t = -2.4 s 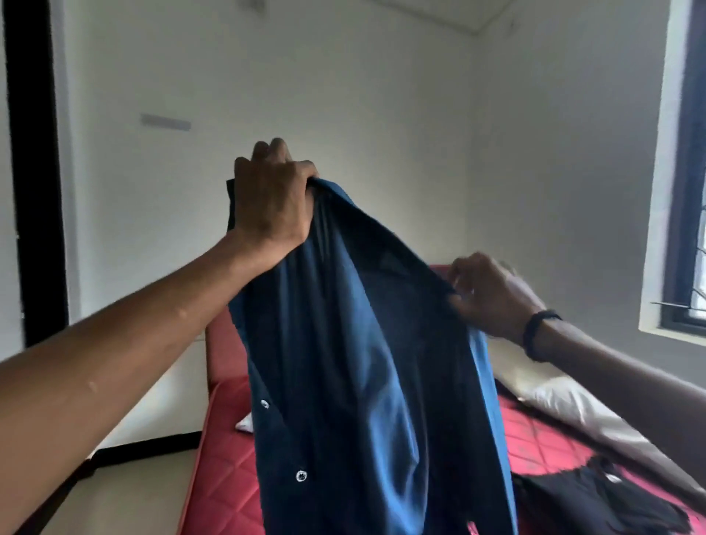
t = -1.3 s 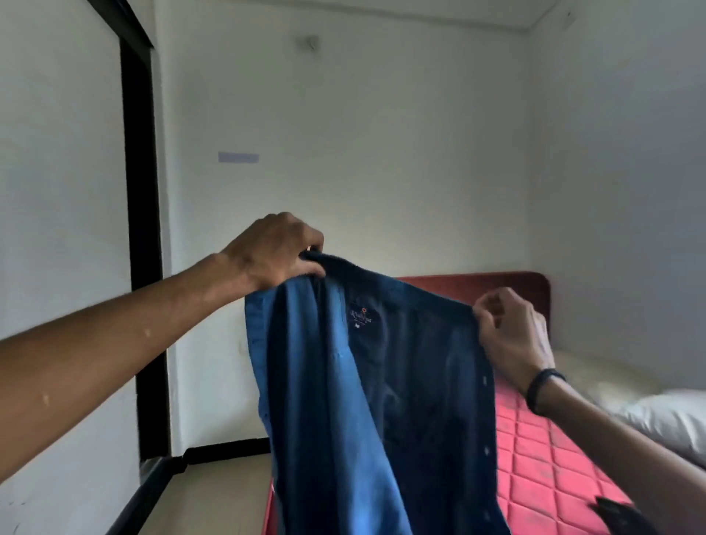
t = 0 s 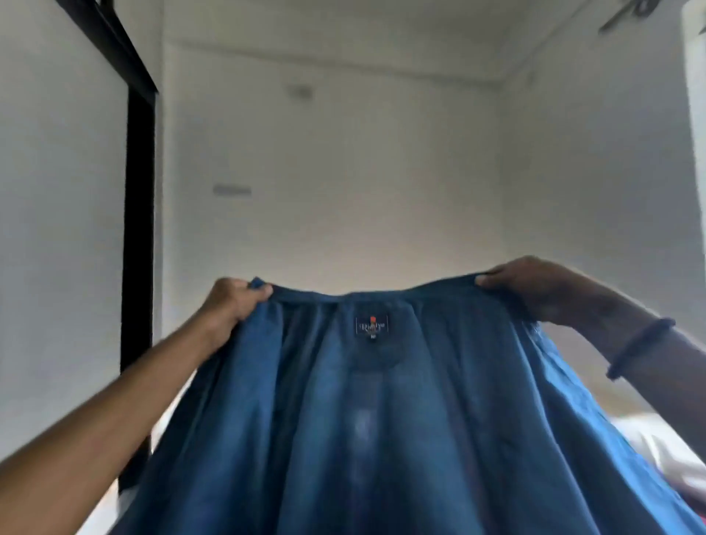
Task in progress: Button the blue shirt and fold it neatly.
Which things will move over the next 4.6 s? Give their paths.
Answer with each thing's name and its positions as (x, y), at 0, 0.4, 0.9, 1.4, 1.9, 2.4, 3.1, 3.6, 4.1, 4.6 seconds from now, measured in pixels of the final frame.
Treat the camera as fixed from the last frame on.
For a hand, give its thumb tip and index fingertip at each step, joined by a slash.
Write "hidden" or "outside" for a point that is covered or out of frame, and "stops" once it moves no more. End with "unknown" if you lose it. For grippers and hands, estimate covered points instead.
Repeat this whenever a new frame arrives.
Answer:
blue button-up shirt: (386, 425) outside outside outside outside outside outside outside outside outside
left hand: (274, 309)/(268, 322) (309, 503)/(297, 527) (334, 531)/(325, 531) outside outside outside outside outside outside outside
right hand: (474, 306)/(472, 310) (458, 524)/outside outside outside outside outside outside outside outside outside

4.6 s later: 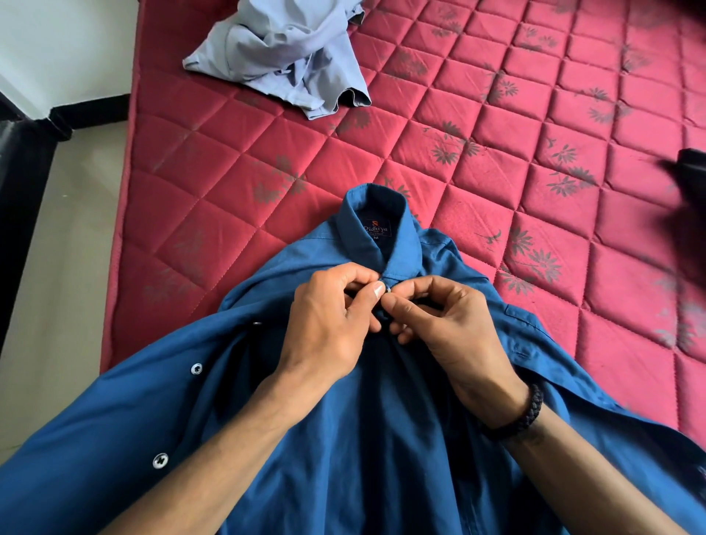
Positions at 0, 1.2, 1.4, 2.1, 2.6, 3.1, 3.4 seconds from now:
blue button-up shirt: (375, 430) (367, 412) (371, 432) hidden hidden hidden hidden
left hand: (377, 281)/(382, 286) (341, 246)/(327, 203) (354, 247)/(341, 229) unknown
right hand: (386, 298)/(392, 302) (452, 241)/(459, 223) (440, 264)/(446, 251) unknown

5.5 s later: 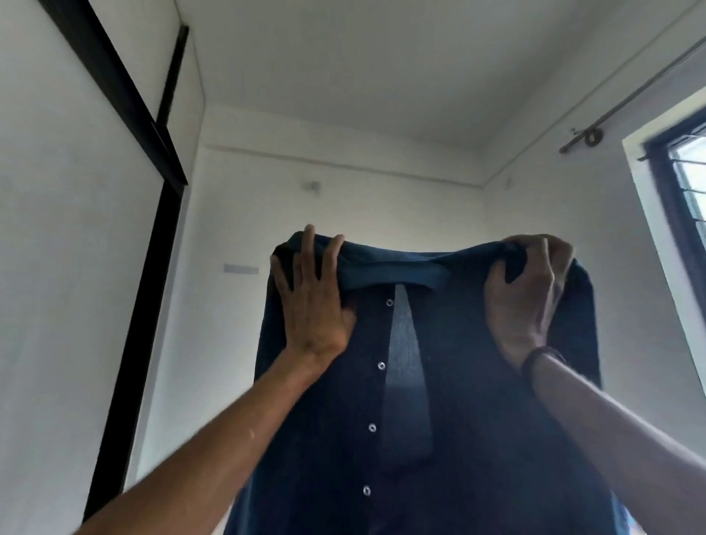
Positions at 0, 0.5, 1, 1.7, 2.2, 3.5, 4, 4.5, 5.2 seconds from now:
blue button-up shirt: (419, 408) (435, 362) outside outside outside outside outside outside outside
left hand: (344, 312)/(338, 240) (401, 223)/(328, 159) outside/(339, 533) outside outside outside outside outside outside
right hand: (505, 263)/(506, 247) (667, 303)/(696, 283) outside outside outside outside outside outside outside

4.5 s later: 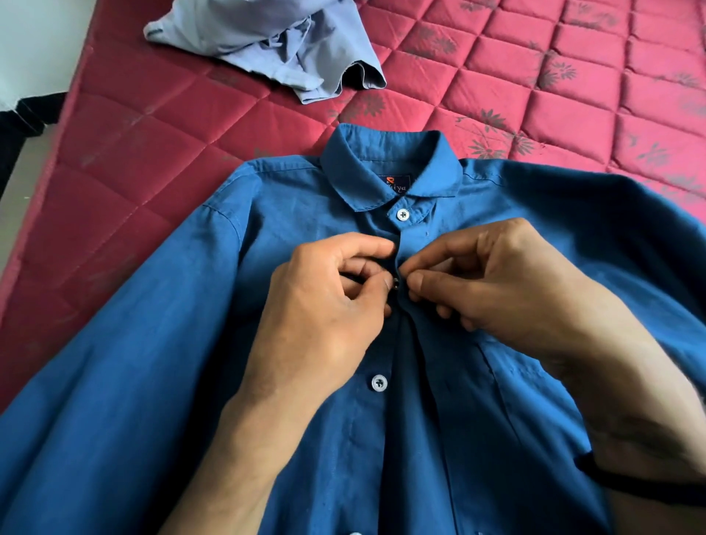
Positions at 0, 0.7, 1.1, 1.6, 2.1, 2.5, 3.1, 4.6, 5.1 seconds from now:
left hand: (386, 278)/(398, 245) (387, 274)/(376, 241) (405, 279)/(401, 274) (385, 279)/(388, 276) (397, 270)/(400, 278) (398, 270)/(393, 276) (402, 275)/(397, 267) (384, 258)/(379, 250) (381, 235)/(372, 242)
right hand: (411, 280)/(407, 282) (393, 286)/(410, 282) (422, 282)/(425, 288) (385, 272)/(414, 290) (400, 278)/(416, 291) (427, 282)/(426, 284) (416, 267)/(416, 277) (388, 278)/(403, 270) (420, 237)/(425, 236)

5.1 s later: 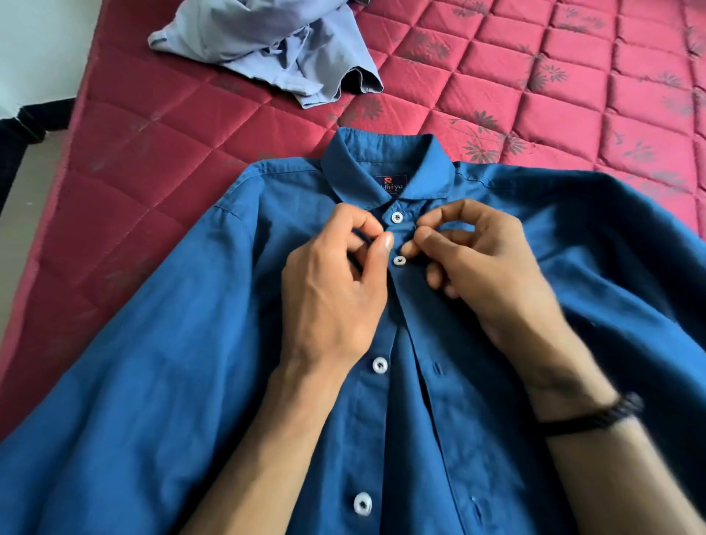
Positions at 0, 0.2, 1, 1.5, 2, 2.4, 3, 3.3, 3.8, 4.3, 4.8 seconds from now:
blue button-up shirt: (403, 381) (400, 420) outside outside outside outside outside outside outside outside outside
left hand: (382, 233)/(372, 239) (376, 239)/(373, 245) outside outside unknown
right hand: (418, 235)/(423, 233) (429, 232)/(429, 238) outside unknown

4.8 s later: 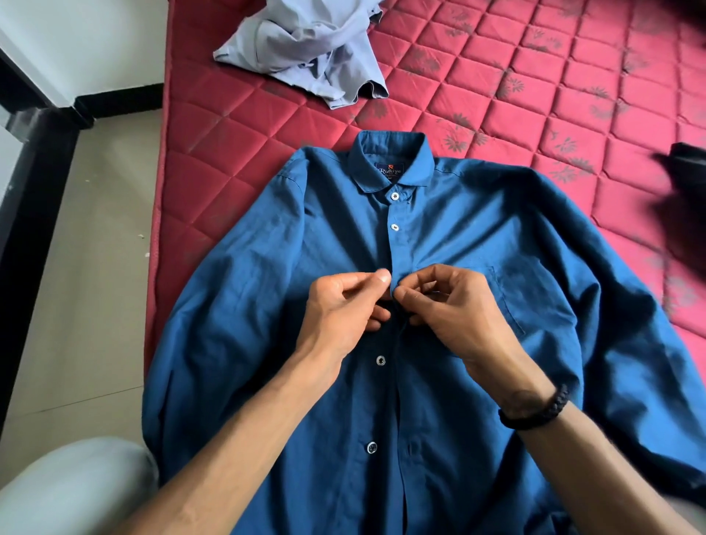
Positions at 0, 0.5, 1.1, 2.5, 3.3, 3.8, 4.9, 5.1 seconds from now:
blue button-up shirt: (397, 364) (398, 365) (397, 367) (403, 402) (386, 407) (389, 407) (394, 400) (396, 409)
left hand: (385, 272)/(388, 282) (385, 284)/(383, 283) (382, 277)/(376, 267) (384, 361)/(387, 357) (382, 367)/(383, 364) (378, 365)/(379, 358) (359, 345)/(365, 343) (363, 365)/(365, 367)
right hand: (397, 292)/(402, 295) (393, 294)/(400, 297) (403, 285)/(403, 296) (413, 352)/(424, 357) (387, 378)/(402, 389) (397, 362)/(393, 377) (402, 351)/(405, 355) (416, 351)/(420, 362)

